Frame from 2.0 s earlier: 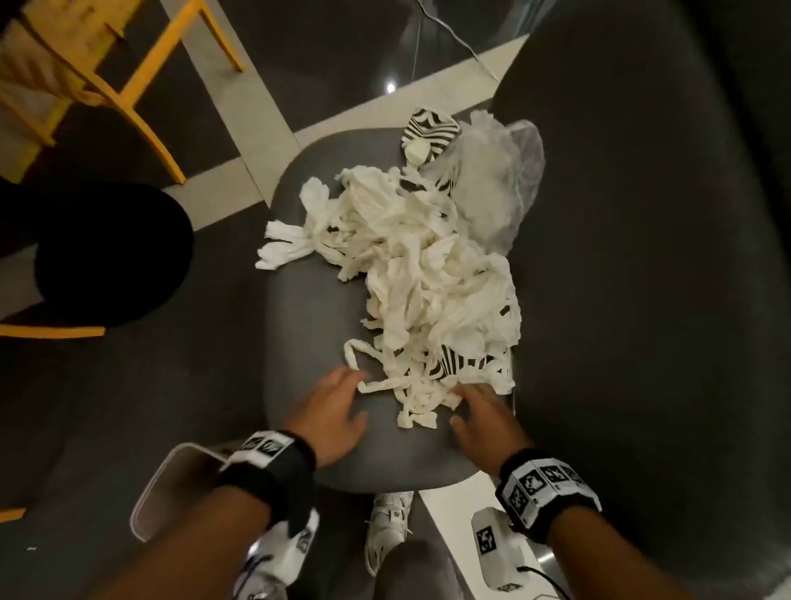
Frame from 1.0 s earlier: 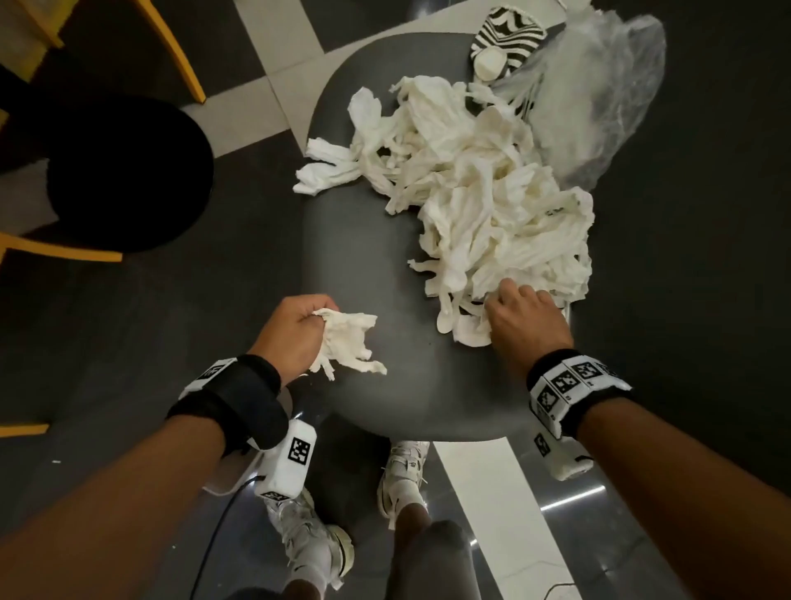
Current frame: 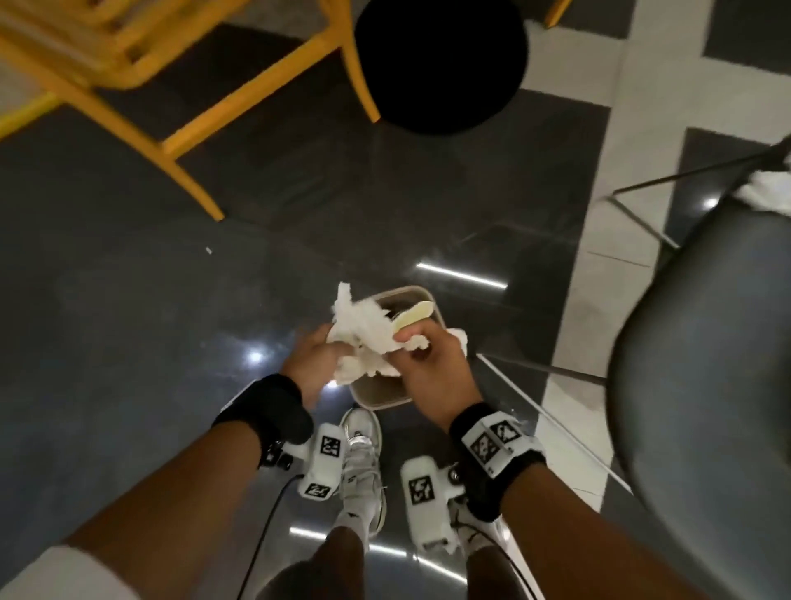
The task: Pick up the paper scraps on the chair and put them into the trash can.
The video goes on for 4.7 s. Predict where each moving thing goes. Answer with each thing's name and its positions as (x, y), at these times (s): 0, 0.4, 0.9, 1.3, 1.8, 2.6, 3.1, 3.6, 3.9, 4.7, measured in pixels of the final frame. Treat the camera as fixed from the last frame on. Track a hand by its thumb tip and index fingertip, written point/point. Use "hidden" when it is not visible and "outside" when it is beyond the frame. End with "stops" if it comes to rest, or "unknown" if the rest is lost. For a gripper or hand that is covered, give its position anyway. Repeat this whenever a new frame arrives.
small bunch of white paper scraps: (365, 334) (382, 340) (422, 338) (422, 338) (422, 338) (422, 338) hidden hidden hidden hidden
bunch of long white paper strips: (766, 189) (766, 189) (766, 189) (766, 189) outside (742, 310) (482, 323) (402, 335) (394, 342) (375, 342)
clear plastic bag: outside outside outside outside outside outside (527, 276) (436, 300) (413, 324) (395, 366)
crushed striped paper cup: (414, 317) (421, 329) (436, 340) (436, 340) (436, 340) (436, 340) hidden hidden hidden hidden
left hand: (355, 351)/(361, 332) (377, 363)/(386, 338) (479, 246)/(500, 245) outside outside outside (499, 265)/(497, 257) (387, 318)/(394, 308) (378, 344)/(373, 324) (350, 320)/(355, 309)
right hand: (385, 355)/(395, 346) (392, 365)/(396, 326) (639, 363)/(610, 356) outside outside outside (531, 298)/(523, 290) (404, 324)/(406, 332) (414, 375)/(417, 330) (381, 335)/(379, 331)

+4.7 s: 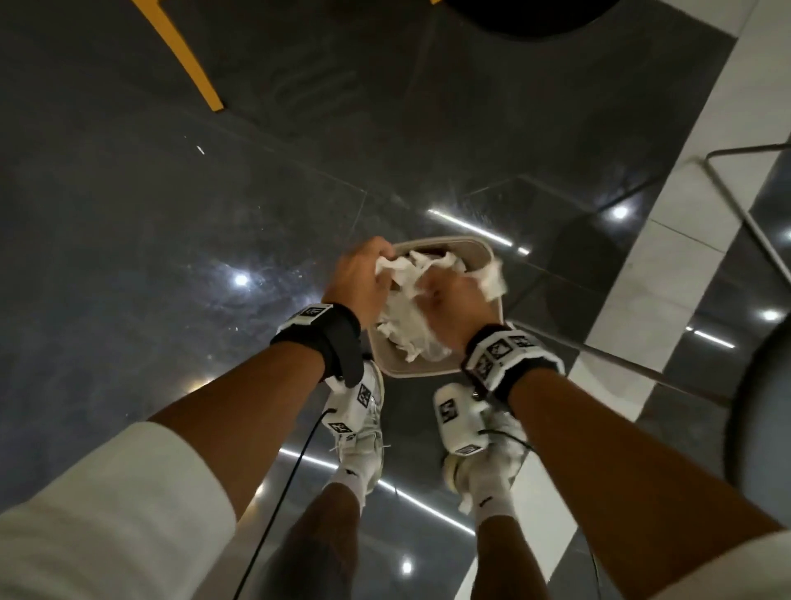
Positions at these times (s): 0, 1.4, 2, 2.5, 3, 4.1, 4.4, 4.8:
beige trash can: (433, 306) (415, 216) (449, 271) (468, 301) (695, 378) stops
bunch of long white paper strips: (414, 303) (433, 277) (433, 277) (433, 277) (433, 277) (433, 277) (433, 277) hidden
clear plastic bag: (426, 332) (447, 235) hidden hidden hidden hidden hidden hidden
crumpled wad of white paper: outside outside outside outside outside outside outside (723, 277)
left hand: (383, 270)/(391, 256) (343, 249)/(337, 230) (387, 296)/(387, 273) (424, 259)/(400, 243) outside outside outside outside
right hand: (423, 295)/(419, 289) (446, 344)/(445, 316) (465, 277)/(470, 262) (479, 309)/(476, 284) outside outside outside outside/(790, 226)

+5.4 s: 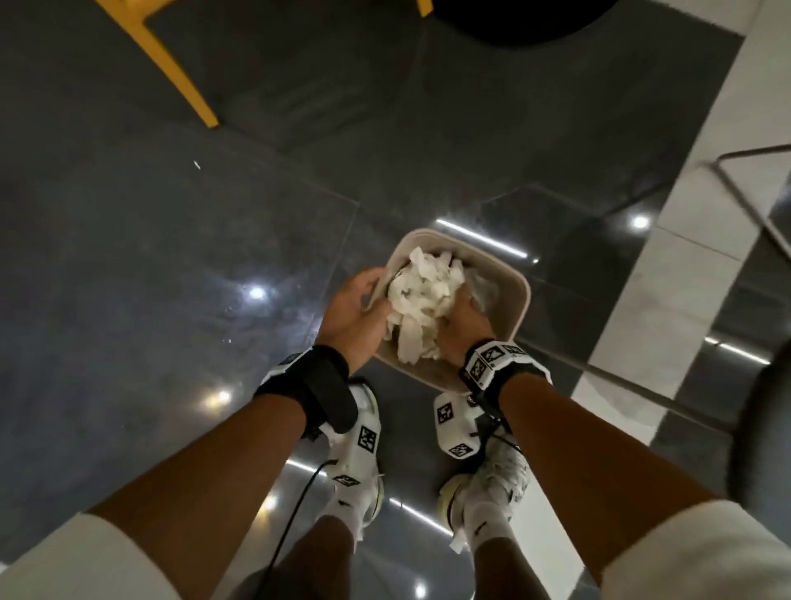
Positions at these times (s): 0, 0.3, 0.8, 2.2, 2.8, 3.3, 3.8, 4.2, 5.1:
beige trash can: (447, 309) (446, 310) (445, 325) (445, 325) (445, 325) (445, 325) (445, 325) (445, 325) (427, 291)
crumpled wad of white paper: (423, 301) (429, 304) (714, 405) hidden hidden hidden hidden hidden hidden
zebra-striped paper cup: outside outside outside outside outside outside (421, 277) (422, 269) (401, 252)
translucent plastic wrap with tissue: outside outside outside outside outside hidden (463, 300) (455, 296) (451, 260)
left hand: (389, 299)/(395, 275) (378, 296)/(383, 276) outside outside outside outside (416, 322)/(424, 294) (415, 334)/(416, 277) (365, 272)/(365, 274)
right hand: (439, 312)/(455, 286) (446, 331)/(446, 269) outside outside outside unknown

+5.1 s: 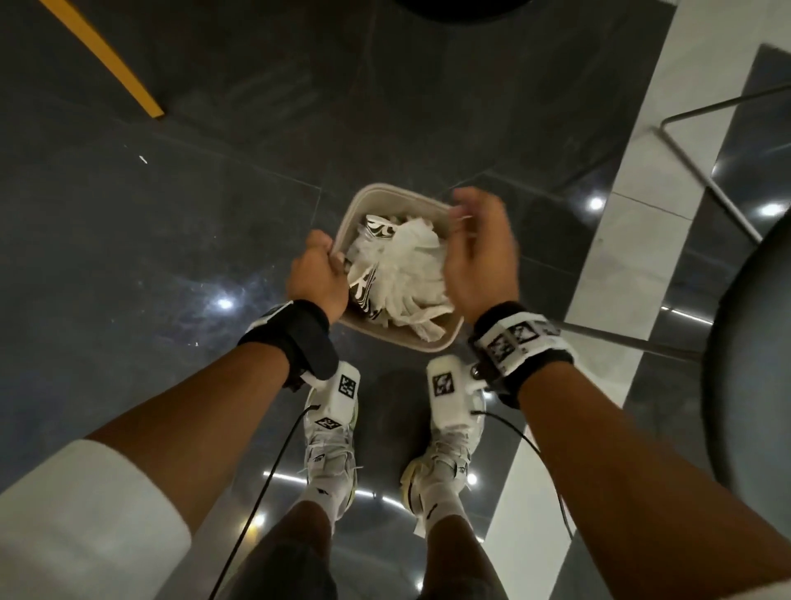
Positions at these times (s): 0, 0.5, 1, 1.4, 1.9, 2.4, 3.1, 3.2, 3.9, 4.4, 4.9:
beige trash can: (398, 266) (412, 203) (410, 200) (422, 255) stops
tangle of white paper strips: outside outside outside outside outside outside outside outside outside (495, 192) (406, 244)
left hand: (333, 250)/(333, 252) (337, 199)/(331, 203) (340, 212)/(333, 189) (357, 259)/(355, 245) (407, 159)/(413, 167) outside outside outside outside (486, 216)/(488, 210) (372, 246)/(360, 201)
right hand: (458, 225)/(455, 197) (457, 271)/(461, 265) (520, 201)/(518, 208) (410, 271)/(410, 258) (494, 229)/(479, 208) outside outside outside outside (550, 54)/(567, 4) (406, 232)/(419, 201)

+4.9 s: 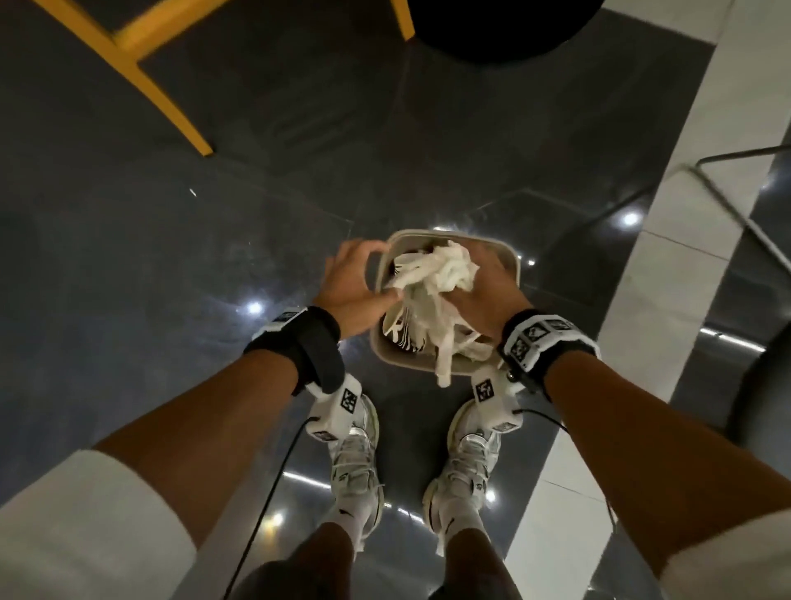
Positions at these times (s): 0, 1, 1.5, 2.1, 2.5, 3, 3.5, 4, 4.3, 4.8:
tangle of white paper strips: (433, 287) (480, 284) (480, 284) (480, 284) (480, 284) (480, 284) hidden hidden hidden hidden
large clump of white paper: outside outside outside outside outside hidden (551, 240) (465, 294) (440, 289) (416, 295)
left hand: (400, 294)/(390, 250) (508, 271)/(502, 234) outside outside outside outside (559, 271)/(558, 229) (463, 306)/(461, 275) (447, 298)/(427, 267) (388, 279)/(371, 245)
right hand: (433, 282)/(446, 250) (669, 338)/(634, 312) outside outside outside unknown

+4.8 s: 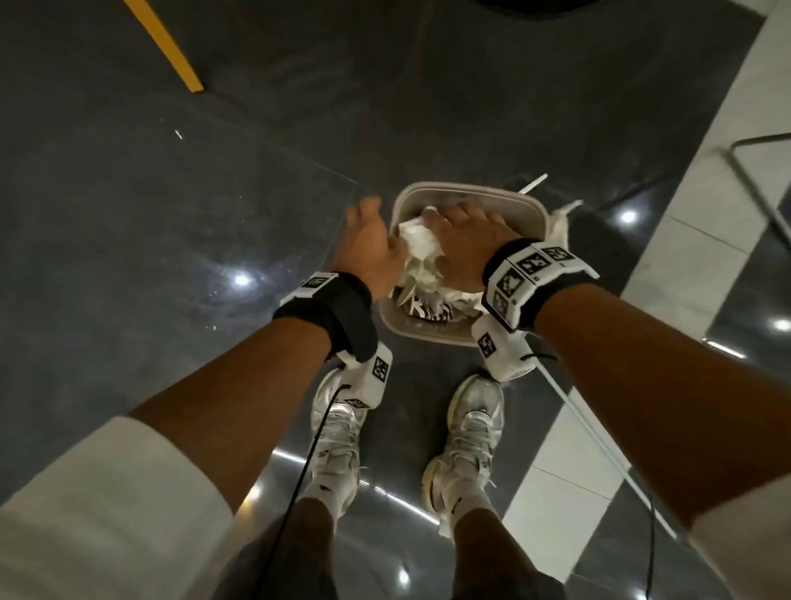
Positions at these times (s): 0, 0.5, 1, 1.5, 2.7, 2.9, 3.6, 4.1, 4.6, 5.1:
beige trash can: (463, 262) (454, 254) (413, 219) (418, 154) (480, 287) (496, 260) (496, 260) (496, 260) (496, 260) hidden
large clump of white paper: (426, 260) (452, 250) (387, 219) (403, 154) (453, 272) (454, 273) outside hidden hidden hidden
white plastic fork: (533, 184) (533, 184) (533, 184) (510, 196) hidden hidden hidden hidden hidden hidden
left hand: (397, 239)/(380, 200) (384, 243)/(380, 243) (343, 235)/(333, 236) (337, 135)/(341, 136) (416, 253)/(421, 244) (425, 230)/(409, 202) outside outside outside outside
right hand: (431, 265)/(429, 212) (528, 247)/(526, 240) (418, 246)/(396, 217) (514, 206)/(505, 180) (437, 259)/(433, 261) (482, 267)/(470, 237) outside outside outside outside

